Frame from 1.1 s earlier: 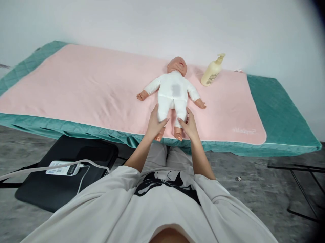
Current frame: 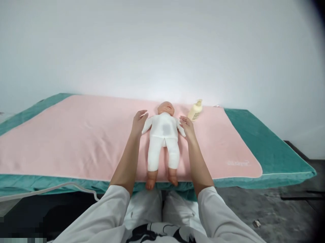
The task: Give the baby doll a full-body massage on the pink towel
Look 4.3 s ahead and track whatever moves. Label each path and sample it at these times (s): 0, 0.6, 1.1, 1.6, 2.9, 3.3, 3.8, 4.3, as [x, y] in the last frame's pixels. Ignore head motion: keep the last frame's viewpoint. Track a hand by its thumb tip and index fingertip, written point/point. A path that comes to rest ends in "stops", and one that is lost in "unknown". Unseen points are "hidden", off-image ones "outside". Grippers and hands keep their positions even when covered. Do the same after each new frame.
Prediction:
left hand: [148, 114]/[147, 112] [163, 100]/[162, 106] [161, 99]/[163, 105] [162, 102]/[161, 103] stops
right hand: [181, 120]/[181, 118] [176, 99]/[168, 105] [173, 100]/[167, 103] [168, 103]/[170, 104] [169, 103]/[169, 103] [167, 105]/[170, 104] [169, 105]/[169, 103] [170, 104]/[170, 103]

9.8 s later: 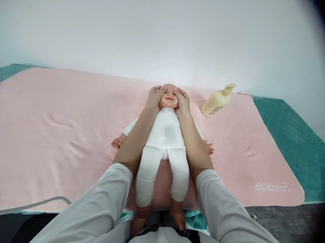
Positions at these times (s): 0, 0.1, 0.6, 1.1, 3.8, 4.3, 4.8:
left hand: [165, 87]/[162, 87] [165, 87]/[162, 87] [161, 88]/[162, 87] [163, 83]/[164, 86] [170, 104]/[161, 87] [169, 104]/[161, 88] [167, 101]/[160, 87]
right hand: [174, 89]/[177, 87] [175, 89]/[177, 87] [177, 91]/[177, 87] [178, 88]/[176, 87] [169, 103]/[178, 92] [170, 103]/[179, 93] [174, 100]/[179, 92]

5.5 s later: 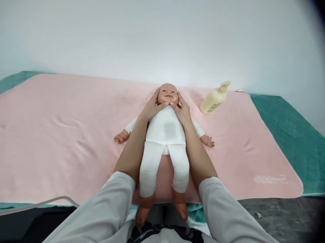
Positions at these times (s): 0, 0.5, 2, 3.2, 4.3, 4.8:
left hand: [168, 103]/[159, 87] [168, 102]/[160, 88] [169, 103]/[160, 87] [167, 99]/[159, 86] [166, 98]/[160, 88] [164, 96]/[161, 87]

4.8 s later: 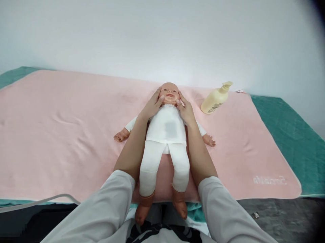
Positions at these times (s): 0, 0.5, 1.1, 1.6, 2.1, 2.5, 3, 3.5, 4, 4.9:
left hand: [166, 95]/[162, 86] [169, 99]/[161, 87] [167, 99]/[160, 88] [164, 95]/[159, 88] [169, 100]/[160, 87] [168, 101]/[160, 88] [165, 96]/[161, 87] [164, 94]/[160, 88] [169, 101]/[160, 89] [165, 96]/[160, 88]
right hand: [177, 97]/[178, 90] [171, 100]/[180, 93] [172, 98]/[180, 93] [176, 97]/[180, 93] [170, 100]/[180, 93] [170, 99]/[180, 93] [175, 97]/[180, 93] unknown

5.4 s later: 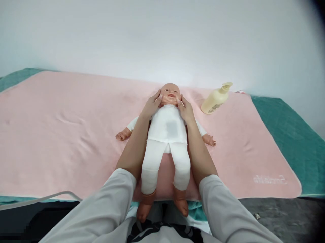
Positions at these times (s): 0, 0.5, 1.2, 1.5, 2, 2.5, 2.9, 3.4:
left hand: [162, 94]/[161, 89] [162, 94]/[160, 89] [139, 98]/[141, 92] [118, 127]/[120, 121] [138, 131]/[127, 126] [134, 132]/[129, 127] [134, 131]/[128, 126] [152, 105]/[153, 102]
right hand: [177, 97]/[181, 94] [177, 96]/[181, 94] [202, 108]/[203, 98] [219, 134]/[222, 126] [200, 140]/[215, 135] [204, 141]/[212, 135] [204, 142]/[212, 134] [227, 120]/[233, 112]

